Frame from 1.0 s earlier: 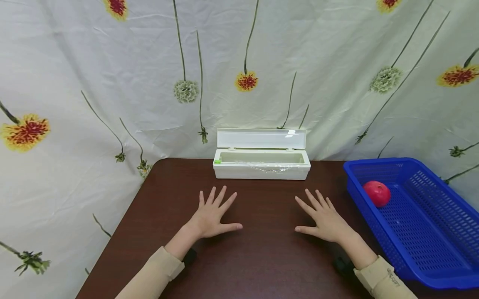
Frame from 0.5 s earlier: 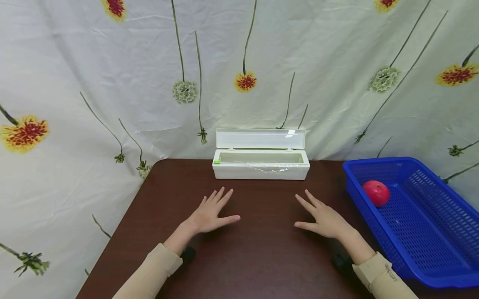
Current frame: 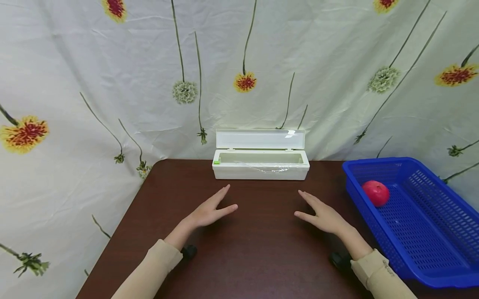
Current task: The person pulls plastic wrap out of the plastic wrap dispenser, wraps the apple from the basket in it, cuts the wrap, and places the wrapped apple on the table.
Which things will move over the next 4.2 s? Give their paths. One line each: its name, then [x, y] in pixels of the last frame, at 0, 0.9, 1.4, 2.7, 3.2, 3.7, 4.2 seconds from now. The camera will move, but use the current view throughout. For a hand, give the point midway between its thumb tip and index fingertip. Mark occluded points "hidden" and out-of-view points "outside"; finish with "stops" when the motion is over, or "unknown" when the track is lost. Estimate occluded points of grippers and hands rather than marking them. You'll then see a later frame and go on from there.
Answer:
left hand: [223, 195] [220, 188] [221, 181] [226, 163] [229, 161] [228, 163] [224, 167]
right hand: [288, 202] [292, 192] [289, 190] [290, 173] [289, 170] [289, 172] [291, 173]

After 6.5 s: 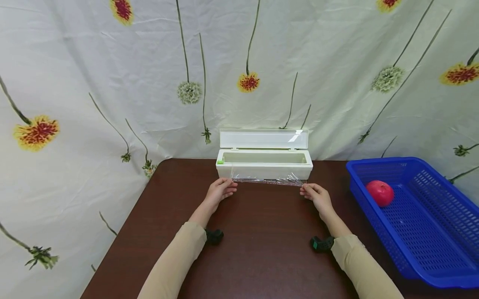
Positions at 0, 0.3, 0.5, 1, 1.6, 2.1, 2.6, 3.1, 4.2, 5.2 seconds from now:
clear plastic wrap sheet: [267, 174] [268, 174] [268, 175] [267, 176] [268, 177] [268, 178] [267, 180] [268, 181] [268, 183] [268, 186]
left hand: [223, 181] [223, 181] [223, 182] [222, 184] [222, 187] [222, 189] [222, 191] [222, 194] [221, 199] [221, 205]
right hand: [293, 185] [294, 186] [294, 187] [294, 188] [295, 190] [295, 192] [296, 194] [296, 197] [298, 201] [299, 206]

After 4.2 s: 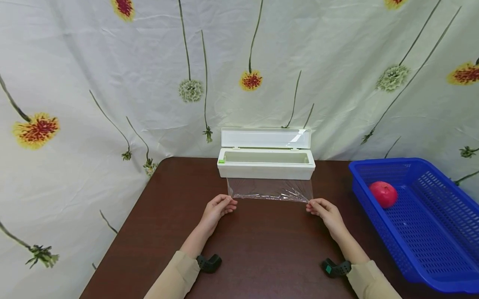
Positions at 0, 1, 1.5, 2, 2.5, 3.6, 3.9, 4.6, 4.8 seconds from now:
clear plastic wrap sheet: [269, 183] [269, 186] [269, 187] [269, 188] [269, 190] [270, 193] stops
left hand: [222, 198] [222, 204] [222, 207] [222, 209] [222, 213] [221, 218] [220, 219] [223, 217] [224, 216]
right hand: [299, 202] [301, 206] [301, 209] [302, 211] [303, 214] [305, 221] [305, 222] [304, 219] [304, 218]

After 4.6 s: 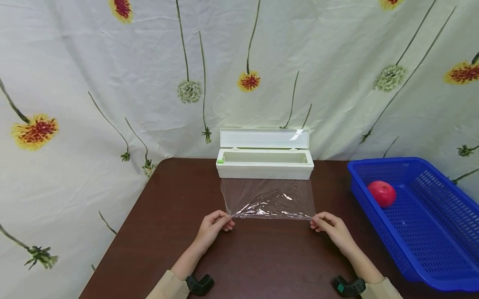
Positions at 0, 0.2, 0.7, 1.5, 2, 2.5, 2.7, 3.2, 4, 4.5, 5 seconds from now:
left hand: [221, 218] [223, 217] [225, 214] [228, 208] stops
right hand: [303, 218] [302, 218] [300, 214] [298, 206] [300, 204] [305, 198] [305, 192] [312, 168] [348, 150] [371, 148] [375, 158]

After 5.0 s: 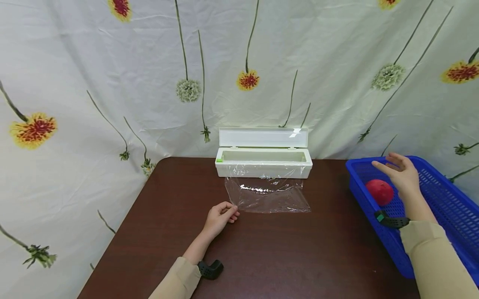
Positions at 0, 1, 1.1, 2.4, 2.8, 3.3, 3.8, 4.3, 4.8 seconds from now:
red apple: [380, 193] [380, 193] [380, 193] [379, 192] [379, 192] [379, 193] [380, 190] [383, 185] [377, 175]
right hand: [373, 157] [367, 174] [365, 175] [366, 182] [367, 183] [367, 183] [369, 179] [373, 173] [366, 164]

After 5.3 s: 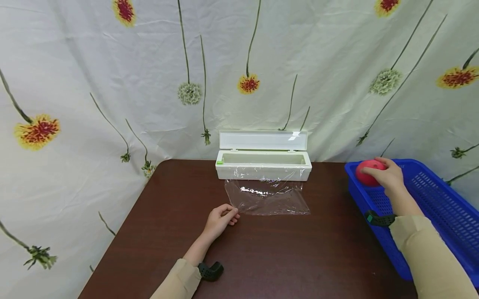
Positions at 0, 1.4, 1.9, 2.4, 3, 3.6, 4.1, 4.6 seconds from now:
red apple: [371, 173] [341, 160] [327, 157] [311, 156] [295, 160] [283, 165] [275, 172] [270, 178]
right hand: [360, 162] [328, 150] [313, 148] [298, 148] [281, 153] [269, 159] [260, 164] [255, 171]

